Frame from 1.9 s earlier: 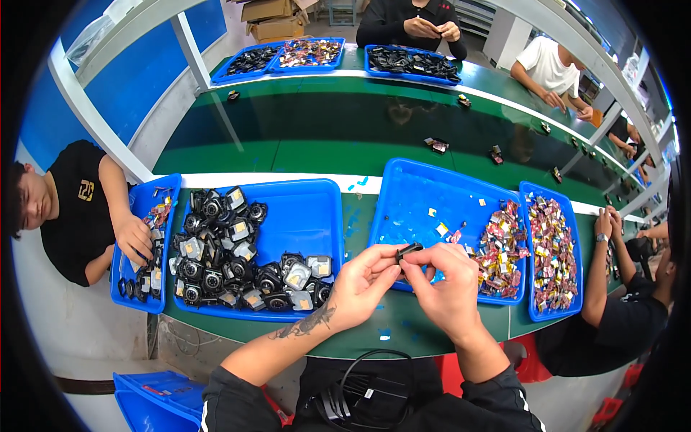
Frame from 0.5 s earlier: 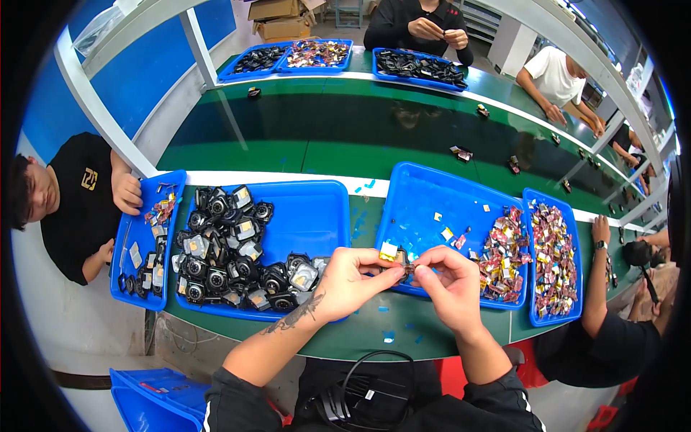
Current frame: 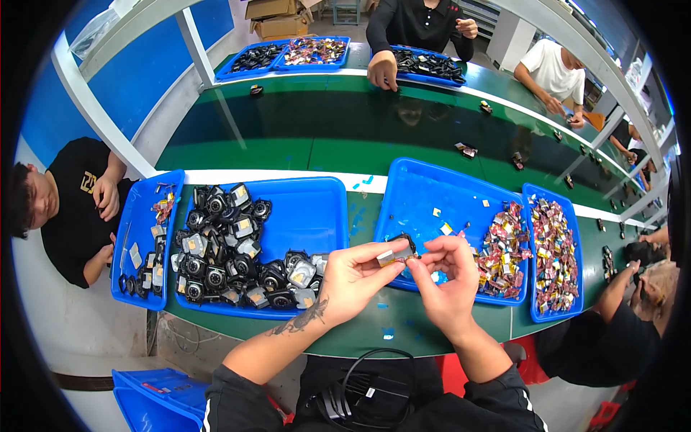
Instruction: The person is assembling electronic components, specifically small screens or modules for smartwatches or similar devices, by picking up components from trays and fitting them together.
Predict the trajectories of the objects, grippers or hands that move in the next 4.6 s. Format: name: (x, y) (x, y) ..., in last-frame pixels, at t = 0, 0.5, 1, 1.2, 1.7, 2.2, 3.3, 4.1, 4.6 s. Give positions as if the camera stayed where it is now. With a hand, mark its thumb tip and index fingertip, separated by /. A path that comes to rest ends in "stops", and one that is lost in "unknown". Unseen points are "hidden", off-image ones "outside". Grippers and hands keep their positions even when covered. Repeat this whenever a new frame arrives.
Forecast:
black watch case with circuit board: (397, 251) (393, 247) (396, 144) (405, 145) (462, 150) stops
black watch case: hidden hidden (302, 266) (317, 232) (372, 232) (363, 239) hidden (384, 233) (401, 239)
red circuit board with battery: hidden hidden hidden hidden (466, 237) (451, 224) hidden hidden hidden
left hand: (398, 267)/(402, 241) (377, 261)/(377, 218) (299, 264)/(293, 256) (317, 225)/(320, 214) (384, 224)/(389, 214) (387, 234)/(396, 232) (403, 263)/(404, 259) (387, 240)/(389, 216) (394, 253)/(398, 224)
right hand: (410, 262)/(428, 245) (409, 255)/(415, 228) (398, 151)/(411, 141) (387, 144)/(391, 137) (395, 241)/(396, 240) (466, 226)/(467, 223) (429, 233)/(428, 226) (420, 257)/(410, 249) (414, 257)/(417, 248)

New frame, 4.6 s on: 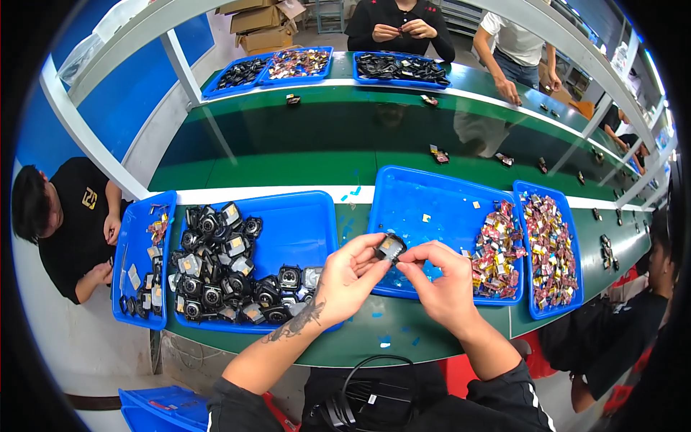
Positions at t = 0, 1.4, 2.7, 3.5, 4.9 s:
black watch case: (390, 247) (406, 259) (385, 259) (386, 248) (388, 152)
red circuit board with battery: hidden (406, 287) (390, 280) (395, 252) (388, 150)
left hand: (383, 263)/(386, 232) (393, 276)/(404, 247) (387, 270)/(393, 259) (394, 270)/(398, 249) (306, 287)/(291, 257)
right hand: (403, 265)/(406, 256) (406, 265)/(423, 263) (402, 269)/(403, 266) (403, 264)/(418, 249) (383, 160)/(395, 141)

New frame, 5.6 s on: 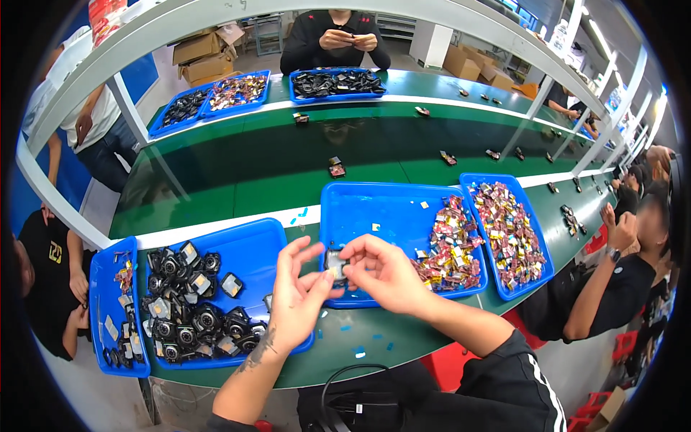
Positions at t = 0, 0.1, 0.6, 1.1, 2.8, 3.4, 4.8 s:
black watch case: (336, 266) (338, 267) (331, 277) (317, 266) (326, 266) (326, 268) (336, 255)
red circuit board with battery: hidden hidden hidden hidden (363, 279) (362, 281) (342, 282)
left hand: (334, 280)/(316, 242) (333, 278)/(333, 256) (330, 271)/(322, 265) (326, 270)/(323, 258) (351, 285)/(351, 274) (352, 287)/(350, 277) (334, 271)/(337, 244)
right hand: (344, 269)/(339, 259) (350, 274)/(351, 263) (417, 252)/(421, 246) (416, 222)/(416, 221) (368, 274)/(366, 276) (363, 270)/(362, 280) (345, 264)/(344, 256)

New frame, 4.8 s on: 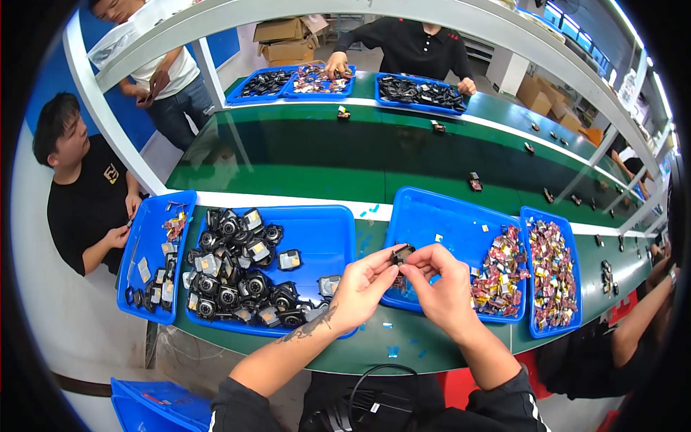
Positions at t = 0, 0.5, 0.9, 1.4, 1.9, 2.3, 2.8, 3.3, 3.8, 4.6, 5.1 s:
black watch case: (402, 255) (412, 256) (407, 248) (398, 250) (404, 261) (404, 263) (408, 265) (420, 171) (465, 185) stops
red circuit board with battery: (401, 281) (408, 280) (403, 272) (405, 274) (417, 285) (414, 265) (414, 263) (420, 168) (465, 184) stops
black watch case: (289, 260) (289, 260) (289, 260) (289, 260) (289, 260) (289, 260) (289, 260) (290, 258) (331, 240) (387, 262) (395, 266)
red circuit board with battery: hidden hidden hidden hidden hidden hidden hidden hidden hidden (502, 244) (412, 278)
left hand: (396, 269)/(403, 245) (397, 275)/(407, 249) (388, 259)/(395, 232) (387, 271)/(402, 255) (398, 286)/(405, 269) (403, 285)/(409, 274) (401, 282)/(396, 239) (289, 264)/(283, 244) (328, 239)/(318, 232) (385, 257)/(387, 239) (412, 291)/(409, 280)
right hand: (408, 265)/(409, 257) (408, 268)/(412, 266) (390, 286)/(402, 262) (401, 288)/(412, 270) (417, 281)/(418, 276) (414, 284)/(424, 272) (412, 278)/(427, 256) (418, 179)/(432, 164) (452, 182)/(455, 182) (503, 239)/(505, 237) (415, 271)/(418, 269)

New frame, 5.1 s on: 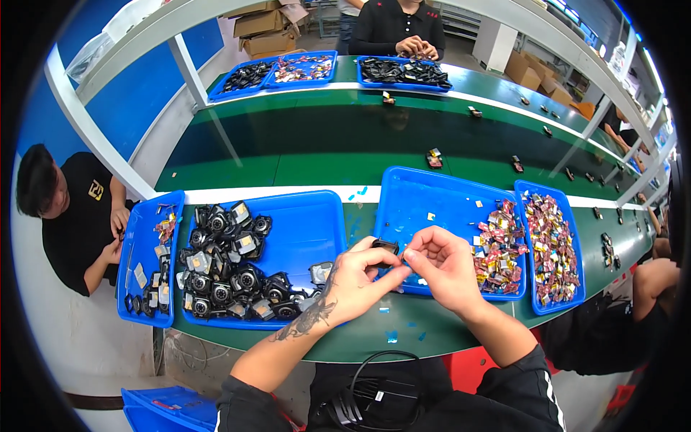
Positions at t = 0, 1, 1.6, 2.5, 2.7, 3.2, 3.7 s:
black watch case: (383, 248) (382, 251) (389, 239) (394, 242) (397, 244) (385, 230) (390, 249)
red circuit board with battery: (404, 260) (393, 261) (388, 266) (394, 271) (393, 271) (392, 253) (406, 262)
left hand: (405, 274)/(401, 263) (358, 242)/(369, 235) (386, 258)/(391, 229) (392, 264)/(400, 234) (391, 266)/(401, 238) (379, 244)/(382, 217) (390, 272)/(398, 258)
right hand: (407, 253)/(409, 251) (394, 245)/(392, 242) (399, 255)/(400, 247) (399, 255)/(403, 250) (400, 253)/(414, 247) (402, 263)/(407, 244) (415, 255)/(415, 250)

